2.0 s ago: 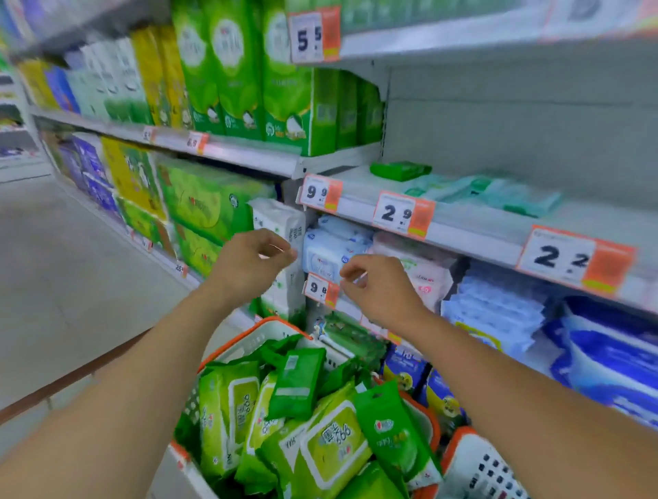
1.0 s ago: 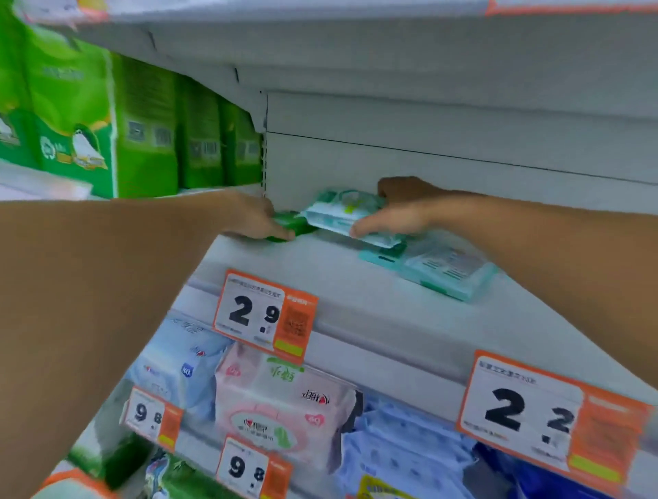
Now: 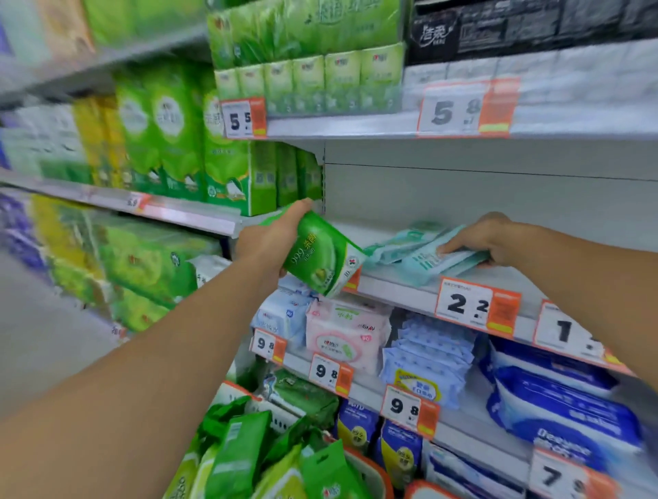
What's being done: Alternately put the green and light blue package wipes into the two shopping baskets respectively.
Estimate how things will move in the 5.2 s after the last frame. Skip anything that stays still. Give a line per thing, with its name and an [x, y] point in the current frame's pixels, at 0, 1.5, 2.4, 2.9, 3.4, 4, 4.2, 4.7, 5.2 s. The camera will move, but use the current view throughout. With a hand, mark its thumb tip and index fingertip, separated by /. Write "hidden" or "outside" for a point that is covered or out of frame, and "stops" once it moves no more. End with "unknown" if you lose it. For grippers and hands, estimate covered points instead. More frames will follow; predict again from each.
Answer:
small dark green wipes pack: [321, 253] [354, 490] [258, 404] [243, 443] [257, 458] hidden hidden hidden hidden
light blue wipes packets: [440, 258] [483, 498] hidden hidden hidden hidden hidden hidden hidden
slim light blue wipes packet: [396, 250] [396, 250] [396, 250] [396, 250] [396, 250] [396, 250] [403, 248] [393, 223] [415, 375]
slim light blue wipes packet: [424, 233] [424, 233] [424, 233] [424, 233] [424, 233] [418, 229] [415, 232] [450, 206] [598, 387]
left hand: [314, 196]/[289, 229] [355, 436]/[357, 425] [253, 377]/[250, 361] [228, 422]/[231, 413] unknown
right hand: [440, 255]/[455, 250] outside [358, 492]/[365, 478] outside/[342, 474] outside/[321, 469] [416, 228]/[413, 213] [426, 232]/[399, 216] [438, 231]/[455, 196] [558, 421]/[582, 320]

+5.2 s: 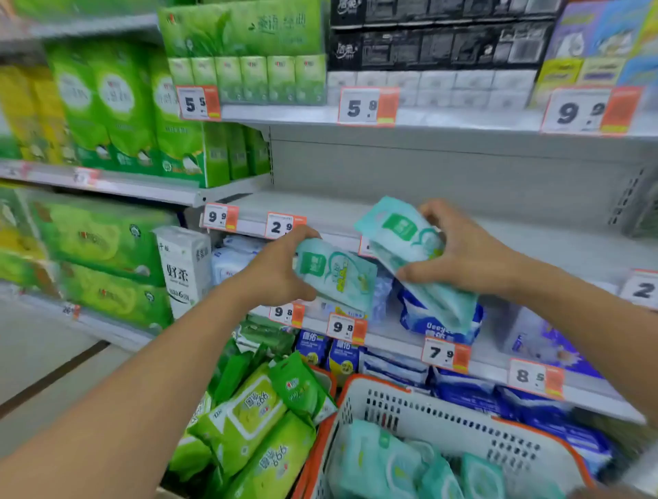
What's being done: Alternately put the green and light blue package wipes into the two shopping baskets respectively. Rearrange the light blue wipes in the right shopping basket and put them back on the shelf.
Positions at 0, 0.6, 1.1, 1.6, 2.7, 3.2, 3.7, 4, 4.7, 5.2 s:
slim light blue wipes packet: [336, 276] [419, 375] [432, 397] [463, 433] [487, 465] stops
slim light blue wipes packet: [416, 259] [460, 384] [484, 406] [520, 444] [525, 491] stops
large light blue lidded wipes pack: [376, 463] [376, 463] [376, 463] [376, 463] [387, 463] [391, 467] [388, 389] [486, 294] [580, 230] [587, 209]
left hand: [311, 297]/[320, 244] [448, 373]/[444, 354] [445, 385]/[446, 363] [458, 411]/[451, 399] [392, 465]/[358, 443] [408, 462]/[369, 429] [388, 381]/[370, 368] [500, 312]/[486, 275] [563, 267]/[545, 244] [549, 264]/[521, 234]
right hand: [395, 274]/[410, 227] [437, 369]/[458, 345] [467, 392]/[459, 373] [498, 432]/[505, 423] [418, 459]/[436, 466] [398, 423]/[423, 453] [439, 363]/[400, 382] [525, 274]/[507, 264] [575, 244]/[569, 203] [592, 227]/[596, 183]

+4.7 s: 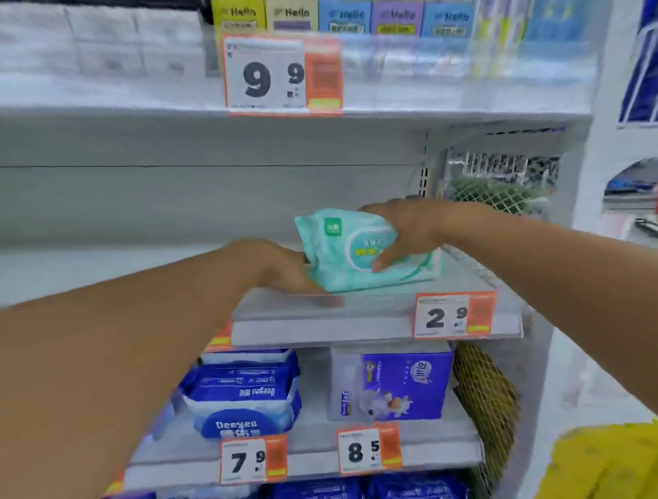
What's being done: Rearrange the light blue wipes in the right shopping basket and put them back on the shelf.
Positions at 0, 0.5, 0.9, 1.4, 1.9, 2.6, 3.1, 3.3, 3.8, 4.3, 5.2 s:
slim light blue wipes packet: outside outside outside outside outside [251, 487] outside outside outside [281, 435] [348, 204]
slim light blue wipes packet: outside outside outside outside outside outside outside outside outside [252, 472] [342, 202]
large light blue lidded wipes pack: [368, 250] [389, 219] [388, 216] [414, 204] stops
left hand: [352, 307]/[341, 273] [339, 306]/[319, 262] [337, 305]/[320, 262] [304, 267]/[291, 276] outside outside outside outside outside [273, 498]/[231, 393] [297, 292]/[284, 277]
right hand: [366, 270]/[358, 217] [396, 239]/[391, 190] [403, 236]/[397, 187] [321, 266]/[330, 256] outside outside outside outside [232, 459]/[249, 456] [238, 472]/[234, 430] [335, 208]/[332, 201]

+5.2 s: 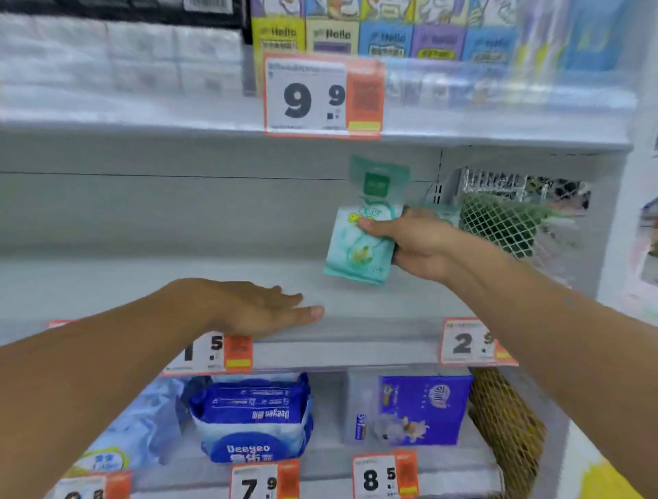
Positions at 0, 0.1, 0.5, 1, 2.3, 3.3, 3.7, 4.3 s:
slim light blue wipes packet: [366, 221] [350, 220] [348, 217] [341, 218] [346, 211] hidden hidden hidden
slim light blue wipes packet: [366, 221] [350, 220] [347, 217] [340, 218] [346, 211] hidden hidden hidden
left hand: [324, 316]/[303, 296] [313, 358]/[305, 295] [312, 360]/[311, 290] [310, 361]/[309, 289] [310, 361]/[309, 291] outside outside outside
right hand: [359, 228]/[355, 220] [341, 231]/[338, 220] [347, 232]/[363, 225] [357, 227]/[355, 232] [347, 240]/[321, 228] outside outside outside

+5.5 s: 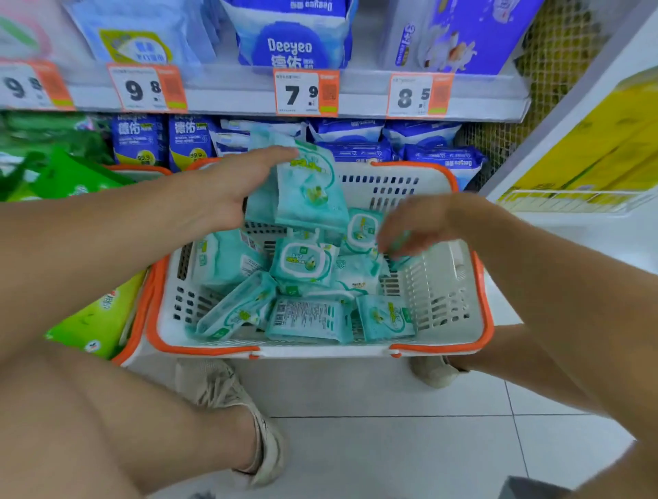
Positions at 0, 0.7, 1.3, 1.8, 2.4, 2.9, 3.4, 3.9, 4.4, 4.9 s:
slim light blue wipes packets: [300, 183] [298, 84] [354, 37] outside outside outside outside outside outside outside
slim light blue wipes packet: [386, 317] [423, 166] [447, 66] outside hidden outside outside outside outside outside
left hand: [306, 154]/[305, 168] [313, 56]/[309, 46] [390, 19]/outside outside outside outside outside outside [298, 90]/[292, 97] [191, 282]/[190, 239]
right hand: [379, 243]/[376, 241] [448, 180]/[403, 157] [460, 80]/[424, 5] outside unknown

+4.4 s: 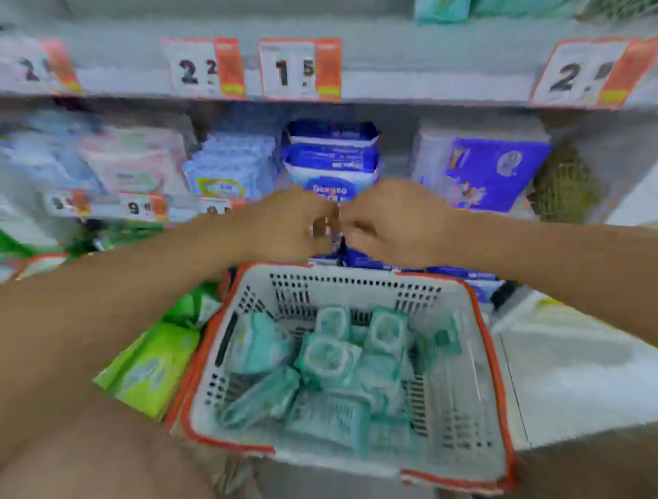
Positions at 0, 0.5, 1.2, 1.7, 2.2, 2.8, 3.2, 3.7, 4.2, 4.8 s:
large light blue lidded wipes pack: [257, 344] [254, 350] [290, 285] [362, 146] outside outside outside outside hidden hidden
mini light blue wipes pack with white lid: [328, 359] [328, 359] [328, 359] [328, 359] [328, 359] [328, 359] [328, 359] [328, 359] [328, 359] [294, 332]
left hand: [327, 243]/[323, 245] [225, 371]/[231, 330] [266, 242]/[254, 250] [339, 167]/[328, 143] outside [493, 45]/[477, 24] [467, 57]/[428, 15] [443, 17]/[418, 33] [296, 435]/[293, 379] [300, 310]/[301, 320]
right hand: [343, 240]/[360, 248] [273, 367]/[282, 313] [307, 304]/[321, 241] [433, 156]/[437, 54] outside [528, 20]/outside [547, 20]/outside outside [344, 409]/[364, 342] [294, 349]/[297, 313]

